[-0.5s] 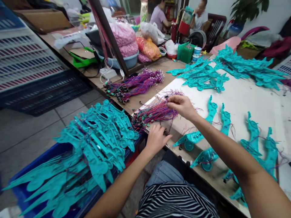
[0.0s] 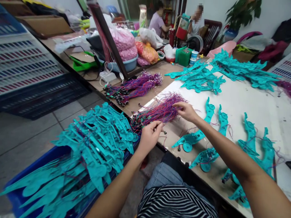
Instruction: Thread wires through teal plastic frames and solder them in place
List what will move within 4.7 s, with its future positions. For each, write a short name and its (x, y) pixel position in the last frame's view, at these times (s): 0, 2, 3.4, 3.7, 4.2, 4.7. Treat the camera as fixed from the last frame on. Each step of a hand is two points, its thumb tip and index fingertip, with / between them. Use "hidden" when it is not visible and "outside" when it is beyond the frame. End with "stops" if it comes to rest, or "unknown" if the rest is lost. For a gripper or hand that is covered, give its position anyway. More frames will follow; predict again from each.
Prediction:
red and blue wire lead: (167, 117) (197, 85) (172, 92) (174, 90) (172, 91) (174, 85)
left hand: (162, 124)/(164, 129) (177, 94)/(177, 100) (162, 94)/(160, 99) (161, 95)/(159, 100) (157, 90)/(155, 94) (154, 91)/(152, 95)
right hand: (179, 110)/(171, 106) (198, 88)/(200, 91) unknown

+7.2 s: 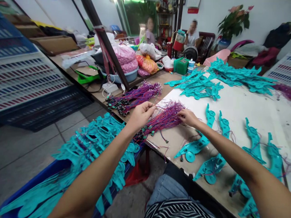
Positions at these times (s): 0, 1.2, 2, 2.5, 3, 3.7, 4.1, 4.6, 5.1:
red and blue wire lead: (166, 111) (162, 128) (166, 125) (164, 119) (161, 126) (164, 108) (160, 101) (156, 91) (163, 111)
left hand: (157, 107)/(155, 110) (155, 126)/(157, 127) (159, 127)/(160, 130) (165, 113)/(163, 117) (161, 119)/(158, 124) (156, 105)/(155, 109) (146, 100)/(147, 105) (136, 87)/(135, 93) (153, 109)/(152, 114)
right hand: (179, 116)/(176, 116) (169, 126)/(169, 129) (173, 124)/(171, 123) (165, 122)/(163, 120) (166, 129)/(163, 128) (171, 108)/(175, 112) (168, 95)/(169, 99) (171, 97)/(171, 97) (174, 102)/(177, 108)

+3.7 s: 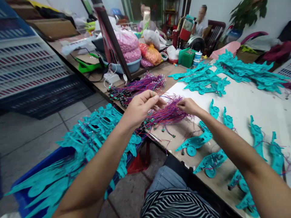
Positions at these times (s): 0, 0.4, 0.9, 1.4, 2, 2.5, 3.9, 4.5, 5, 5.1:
red and blue wire lead: (169, 99) (165, 92) (161, 81) (168, 104) (167, 103) (167, 118) (170, 109) (178, 117) (178, 123) (178, 123)
left hand: (160, 96)/(159, 101) (151, 90)/(151, 96) (140, 74)/(139, 81) (157, 101)/(155, 105) (152, 99)/(150, 105) (157, 129)/(156, 134) (155, 112)/(156, 113) (169, 124)/(170, 125) (160, 130)/(159, 130) (158, 129)/(158, 129)
right hand: (174, 101)/(178, 106) (172, 87)/(173, 92) (175, 90)/(175, 90) (178, 95)/(181, 101) (180, 96)/(182, 102) (178, 110)/(176, 106) (183, 109)/(183, 112) (190, 115)/(187, 114) (181, 113)/(178, 112) (182, 113)/(179, 113)

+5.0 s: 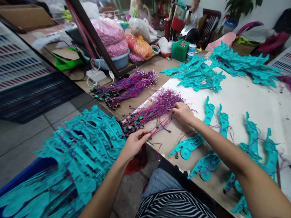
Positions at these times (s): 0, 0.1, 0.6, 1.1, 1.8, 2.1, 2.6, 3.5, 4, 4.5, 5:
red and blue wire lead: (161, 122) (160, 122) (157, 106) (161, 89) (163, 78) (160, 77) (158, 79) (151, 73) (114, 80) (123, 86) hidden
left hand: (151, 135)/(151, 134) (149, 134)/(150, 133) (143, 112)/(146, 111) (143, 92)/(147, 93) (144, 82)/(146, 83) (144, 78)/(148, 80) (139, 76)/(142, 78) (129, 73)/(130, 76) (87, 81)/(90, 82) (101, 94)/(100, 88) (165, 130)/(164, 127)
right hand: (175, 112)/(172, 112) (176, 113)/(173, 113) (171, 106)/(169, 100) (175, 81)/(177, 88) (181, 77)/(181, 83) (176, 80)/(175, 87) (174, 90)/(174, 90) (173, 73)/(176, 81) (139, 79)/(139, 82) (146, 84)/(144, 84) (181, 117)/(178, 118)

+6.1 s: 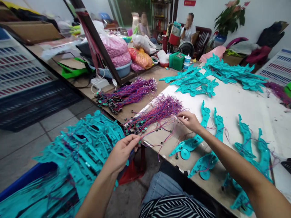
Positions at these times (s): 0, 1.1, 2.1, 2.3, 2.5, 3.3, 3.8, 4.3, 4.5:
red and blue wire lead: (159, 127) (171, 114) (169, 120) (167, 119) (169, 119) (166, 122) (180, 110) (172, 110) (169, 106)
left hand: (144, 138)/(143, 142) (163, 118)/(166, 117) (162, 122)/(162, 126) (162, 114)/(160, 117) (167, 118)/(165, 115) (169, 118)/(164, 121) (161, 112)/(161, 117) (172, 106)/(173, 108) (167, 101)/(170, 102)
right hand: (178, 117)/(176, 118) (174, 103)/(173, 106) (175, 107)/(183, 112) (174, 110)/(181, 115) (173, 113)/(178, 118) (166, 120)/(166, 119) (195, 103)/(194, 105) (172, 100)/(171, 103) (172, 106)/(170, 102)

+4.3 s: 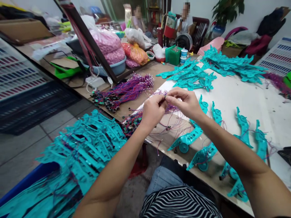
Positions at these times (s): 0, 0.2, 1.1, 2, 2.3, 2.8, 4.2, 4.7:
red and blue wire lead: (167, 105) (164, 101) (159, 108) (147, 103) (147, 102) (145, 79) (122, 57) (137, 43)
left hand: (168, 101)/(169, 103) (162, 96)/(165, 97) (138, 116)/(136, 112) (127, 109)/(129, 113) (125, 103)/(124, 107) (122, 70)/(118, 78) (103, 43)/(98, 59) (126, 56)/(122, 72)
right hand: (167, 95)/(166, 97) (168, 101)/(166, 97) (184, 103)/(180, 101) (165, 96)/(165, 99) (172, 99)/(171, 100) (168, 88)/(169, 91) (171, 95)/(169, 95) (161, 93)/(166, 99)

